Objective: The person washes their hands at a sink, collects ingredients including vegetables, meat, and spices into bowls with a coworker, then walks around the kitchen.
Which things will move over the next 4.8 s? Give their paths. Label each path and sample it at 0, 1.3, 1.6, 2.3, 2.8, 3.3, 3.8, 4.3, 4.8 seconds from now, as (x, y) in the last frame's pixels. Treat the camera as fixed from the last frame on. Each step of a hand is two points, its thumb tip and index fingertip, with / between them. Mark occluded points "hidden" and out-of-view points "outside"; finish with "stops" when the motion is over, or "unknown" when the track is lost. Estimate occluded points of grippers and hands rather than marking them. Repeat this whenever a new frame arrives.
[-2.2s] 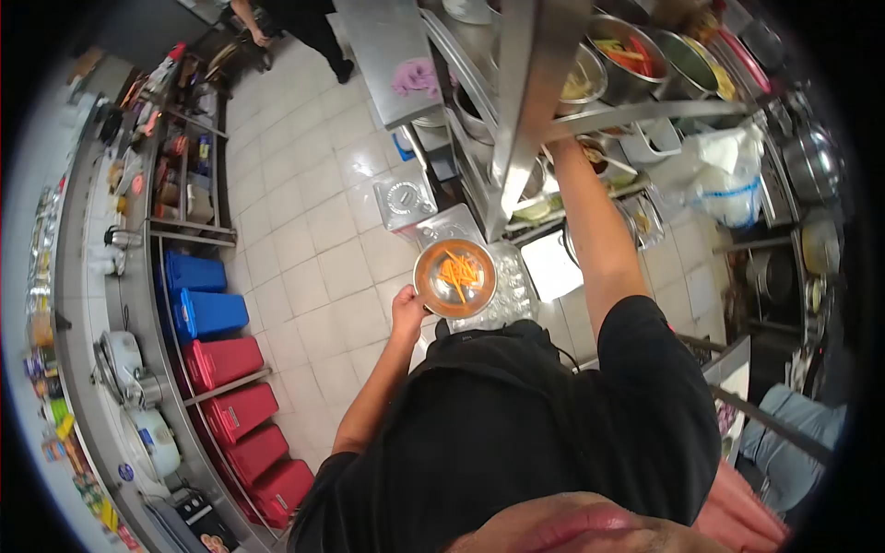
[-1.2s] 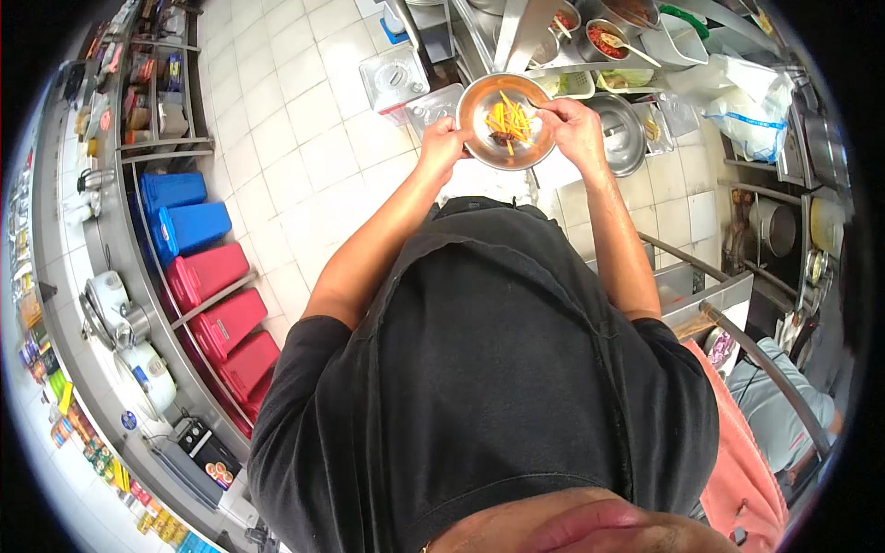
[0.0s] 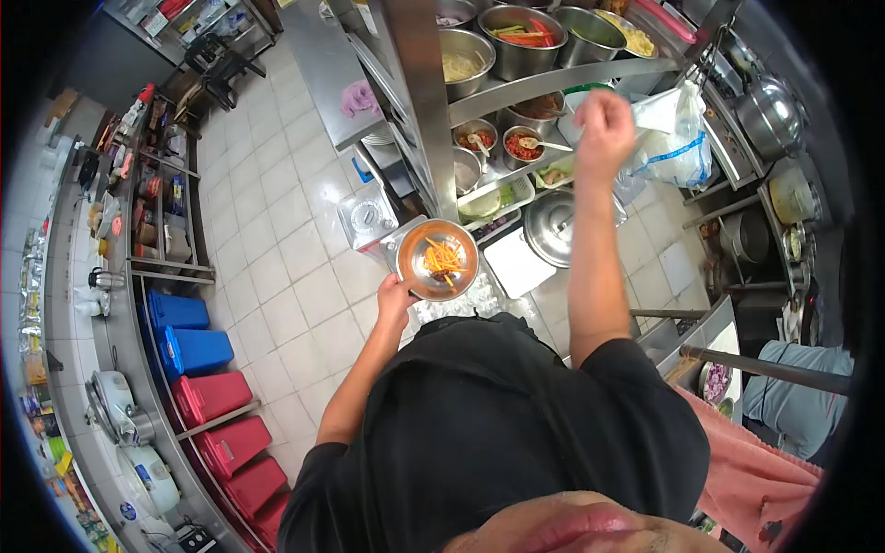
steel mixing bowl with vegetable strips: (437, 260) (443, 270) (446, 270) (450, 258) (463, 243) (463, 238) (465, 242) (452, 251) (457, 244)
bunch of pale vegetable strips: hidden hidden (460, 71) (485, 41) (469, 242) (470, 241) hidden hidden hidden
bunch of red pepper strips: hidden hidden hidden hidden hidden hidden hidden (527, 31) (548, 33)
left hand: (413, 279)/(410, 279) (414, 287)/(413, 286) (418, 285)/(416, 284) (422, 274)/(419, 274) (433, 257)/(430, 257) (435, 253)/(434, 251) (435, 255)/(428, 257) (425, 268)/(420, 268) (429, 259)/(425, 260)
right hand: (583, 95)/(581, 95) (457, 44)/(445, 41) (451, 61)/(445, 56) (496, 20)/(495, 21) (487, 211)/(482, 207) (479, 225)/(469, 220) (531, 22)/(528, 15) (516, 25)/(515, 21) (542, 28)/(541, 27)

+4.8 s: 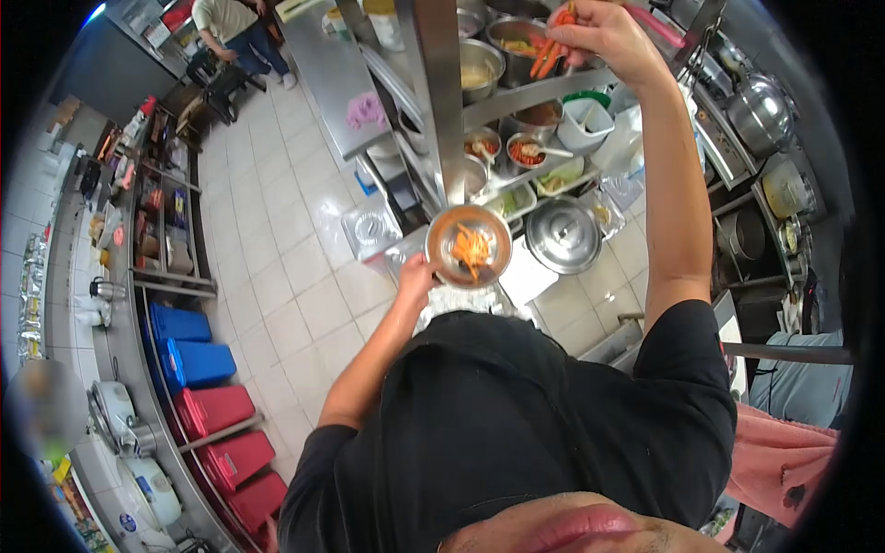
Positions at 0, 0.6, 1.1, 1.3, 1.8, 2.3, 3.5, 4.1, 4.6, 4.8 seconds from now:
steel mixing bowl with vegetable strips: (467, 246) (479, 237) (477, 240) (474, 242) (467, 245) (475, 240) (483, 240) (478, 251) stops
bunch of red pepper strips: (555, 41) (473, 251) (472, 257) (469, 257) (461, 263) hidden hidden hidden hidden hidden
pinch of green and yellow pepper strips: hidden hidden hidden (515, 45) (534, 19) (559, 30) (477, 259) (472, 266) hidden hidden
left hand: (441, 261)/(436, 262) (448, 253)/(449, 248) (448, 255)/(444, 254) (445, 259)/(440, 257) (440, 262)/(431, 265) (447, 253)/(442, 255) (452, 255)/(444, 258) (451, 267)/(445, 267) stops
right hand: (550, 37)/(549, 37) (496, 180)/(495, 177) (524, 22)/(521, 19) (521, 49)/(516, 45) (528, 9)/(532, 19) (551, 8)/(550, 16) (579, 47)/(573, 40) (573, 57)/(569, 46) (577, 56)/(574, 51) (587, 41)/(584, 37)

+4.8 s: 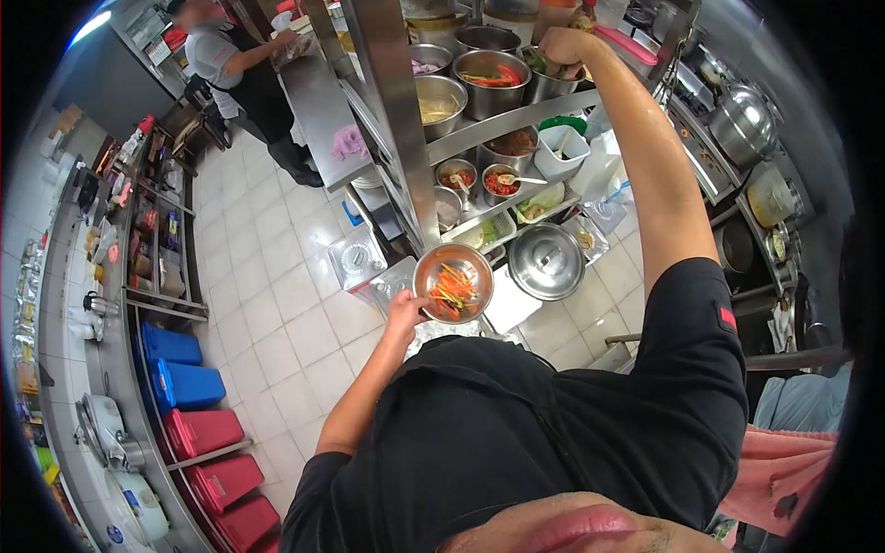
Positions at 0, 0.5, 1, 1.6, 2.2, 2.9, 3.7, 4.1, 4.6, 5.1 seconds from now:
steel mixing bowl with vegetable strips: (452, 283) (456, 284) (460, 282) (462, 283) (478, 260) (485, 337) (512, 503) outside outside outside
bunch of leafy greens: (541, 62) (556, 65) (554, 53) (562, 48) (489, 230) (476, 341) (506, 504) outside outside outside
left hand: (428, 299)/(421, 300) (430, 298)/(425, 299) (432, 295)/(428, 296) (435, 296)/(431, 297) (451, 275)/(450, 274) (454, 340)/(455, 335) (486, 489)/(485, 485) outside outside outside
right hand: (554, 68)/(552, 64) (555, 58)/(550, 54) (562, 37)/(555, 37) (571, 26)/(561, 21) (491, 228)/(488, 216) (488, 354)/(490, 348) outside outside outside outside

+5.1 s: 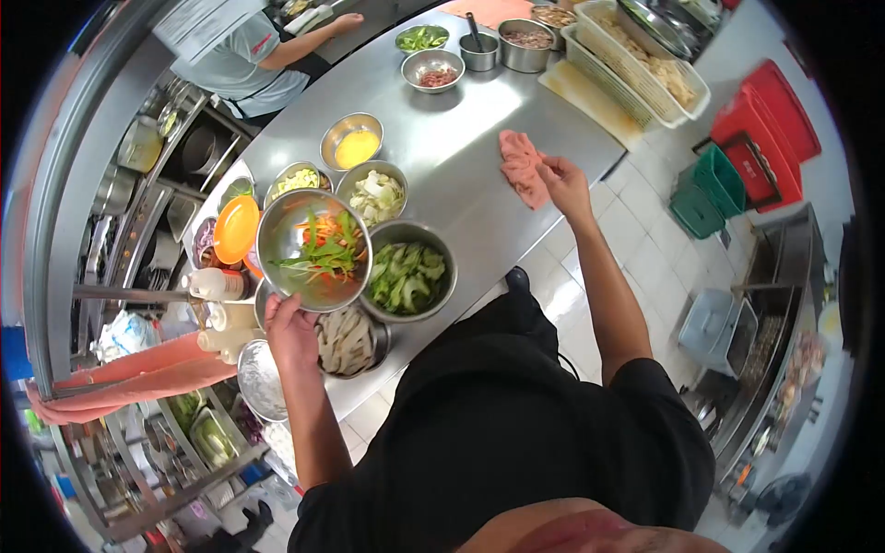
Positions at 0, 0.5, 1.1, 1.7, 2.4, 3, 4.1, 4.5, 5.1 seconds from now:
steel mixing bowl with vegetable strips: (314, 250) (330, 229) (347, 253) (360, 230) (357, 262) (359, 263) (364, 237) (390, 135) (397, 100)
small pink wiping cloth: (523, 167) (523, 167) (523, 167) (523, 167) (523, 167) (523, 167) (523, 167) (525, 172) (492, 170)
bunch of leafy greens: (325, 253) (340, 232) (354, 257) (368, 239) (367, 267) (366, 263) (373, 242) (396, 145) (404, 106)
handful of chopped meat: hidden hidden hidden (524, 34) (529, 32) (394, 56) (352, 153) stops
left hand: (295, 294)/(291, 283) (332, 277)/(321, 269) (363, 306)/(352, 304) (382, 288)/(365, 286) (388, 315)/(369, 315) (382, 320)/(370, 319) (379, 291)/(372, 289) (392, 167)/(385, 168) (402, 115)/(398, 120)
right hand: (540, 164)/(544, 159) (514, 50)/(514, 30) (502, 44)/(511, 44) (522, 18)/(518, 22) (521, 22)/(522, 24) (380, 52)/(385, 52) (513, 20)/(511, 18) (518, 140)/(509, 125) (500, 162)/(489, 145)

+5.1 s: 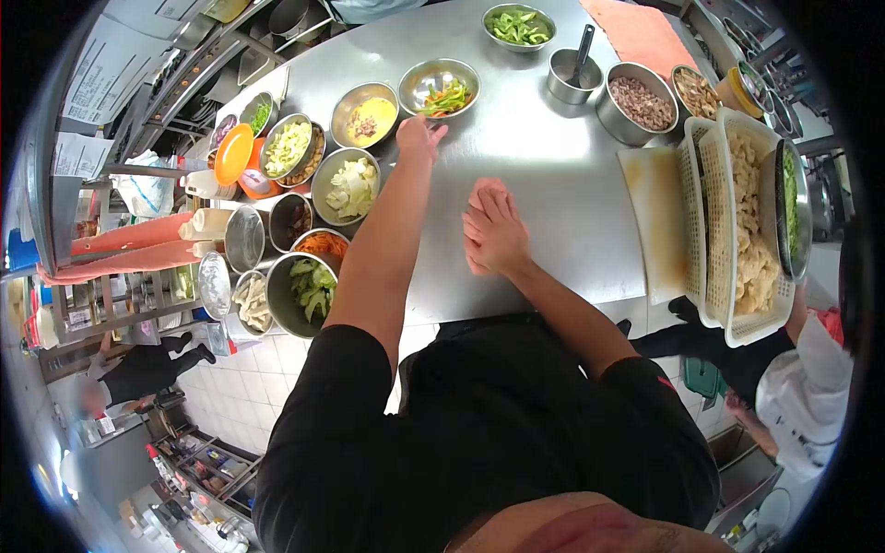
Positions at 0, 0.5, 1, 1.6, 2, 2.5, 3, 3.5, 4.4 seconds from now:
small pink wiping cloth: (487, 221) (484, 129) (611, 251) (425, 251) stops
white square dish: hidden hidden hidden hidden hidden hidden (186, 107) (428, 164) (429, 153)
left hand: (423, 116)/(421, 116) (402, 226)/(405, 224) (400, 316)/(407, 310) (362, 338)/(368, 335) (358, 354)/(361, 350) (364, 384)/(365, 382) (366, 371)/(369, 368) (360, 365)/(360, 363) (389, 401)/(389, 400)
right hand: (474, 237)/(472, 213) (474, 123)/(479, 105) (602, 241)/(617, 226) (428, 251)/(443, 223) unknown

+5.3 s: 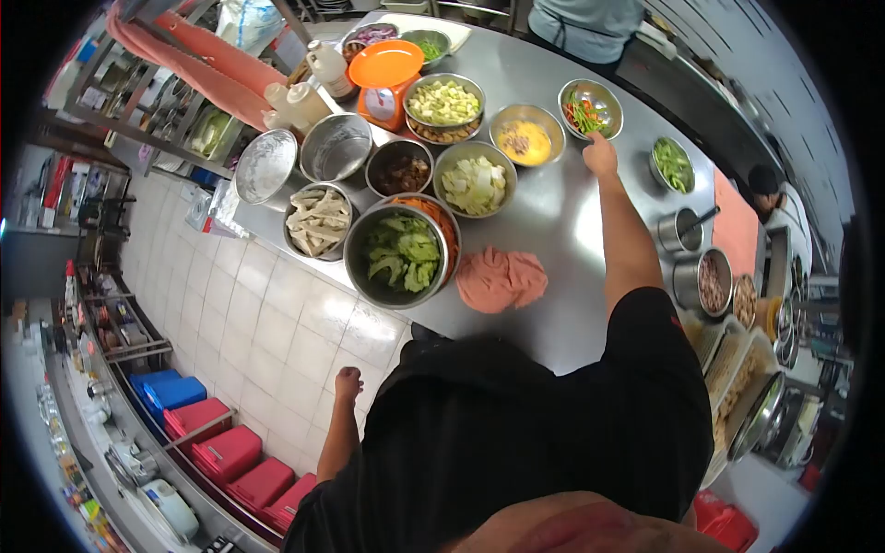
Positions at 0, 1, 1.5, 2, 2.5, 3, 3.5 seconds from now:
steel mixing bowl with vegetable strips: (590, 109) (518, 76) stops
small pink wiping cloth: (501, 279) (501, 279) (501, 279) (501, 279) (501, 279) (505, 281) (640, 341)
white square dish: hidden hidden hidden outside (601, 227) (610, 219) (610, 219)
left hand: (358, 371)/(359, 370) (344, 330)/(345, 330) (348, 374)/(347, 372) (334, 347)/(335, 348) (340, 335)/(341, 334) (354, 358)/(353, 357) (362, 350)/(362, 348)

